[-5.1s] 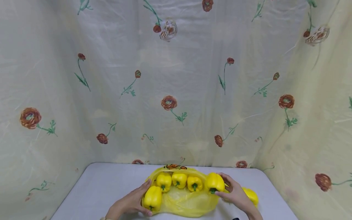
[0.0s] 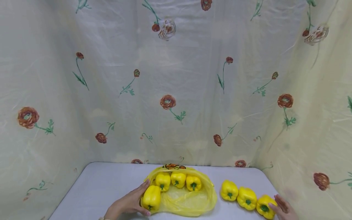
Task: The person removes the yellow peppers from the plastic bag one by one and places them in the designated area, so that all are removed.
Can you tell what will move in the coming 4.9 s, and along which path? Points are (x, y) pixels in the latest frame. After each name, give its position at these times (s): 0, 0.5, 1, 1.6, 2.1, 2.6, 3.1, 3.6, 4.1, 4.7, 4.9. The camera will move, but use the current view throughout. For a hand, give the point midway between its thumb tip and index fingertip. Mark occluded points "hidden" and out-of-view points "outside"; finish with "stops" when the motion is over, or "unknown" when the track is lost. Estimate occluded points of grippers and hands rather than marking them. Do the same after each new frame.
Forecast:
right hand: (271, 192) (274, 185) (266, 176) (243, 172) (223, 173) (208, 177) (198, 180) (186, 181) (174, 181) (163, 184) (161, 185)

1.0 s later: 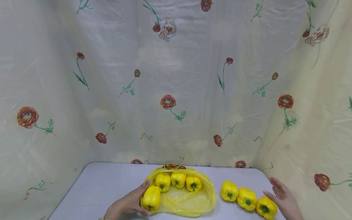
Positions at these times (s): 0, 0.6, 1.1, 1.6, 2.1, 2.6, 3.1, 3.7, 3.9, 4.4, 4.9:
right hand: (266, 177) (243, 173) (223, 174) (208, 178) (198, 180) (186, 182) (174, 182) (163, 184) (161, 185) (160, 188) (158, 189)

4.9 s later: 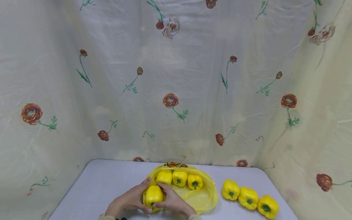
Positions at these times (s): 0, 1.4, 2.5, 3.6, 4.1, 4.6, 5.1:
yellow bell pepper: (154, 197) (157, 196) (174, 191) (199, 188) (208, 189) (215, 192) (221, 197)
right hand: (160, 187) (163, 187) (178, 183) (201, 180) (209, 180) (215, 182) (221, 187)

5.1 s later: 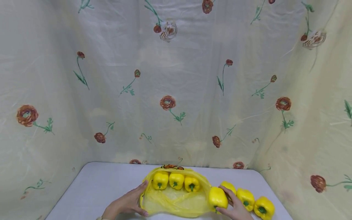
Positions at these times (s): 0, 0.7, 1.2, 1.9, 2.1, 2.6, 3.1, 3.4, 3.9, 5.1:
yellow bell pepper: (218, 199) (225, 204) (226, 207) stops
right hand: (218, 189) (225, 194) (226, 196) (224, 200) unknown

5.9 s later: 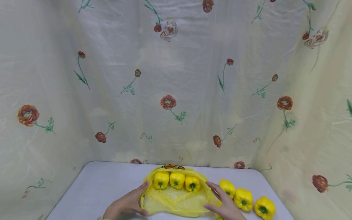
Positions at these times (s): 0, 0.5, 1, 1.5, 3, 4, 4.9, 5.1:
right hand: (206, 185) (199, 182) (192, 177) (186, 172) (181, 170) (180, 170) (177, 175) (176, 175)

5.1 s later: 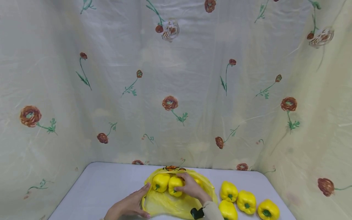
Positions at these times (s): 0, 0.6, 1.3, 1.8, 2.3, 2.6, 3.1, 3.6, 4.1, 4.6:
yellow bell pepper: (175, 186) (175, 188) (174, 189) (174, 189) (174, 190) (174, 190) (174, 190) (174, 189) (175, 190) (177, 194)

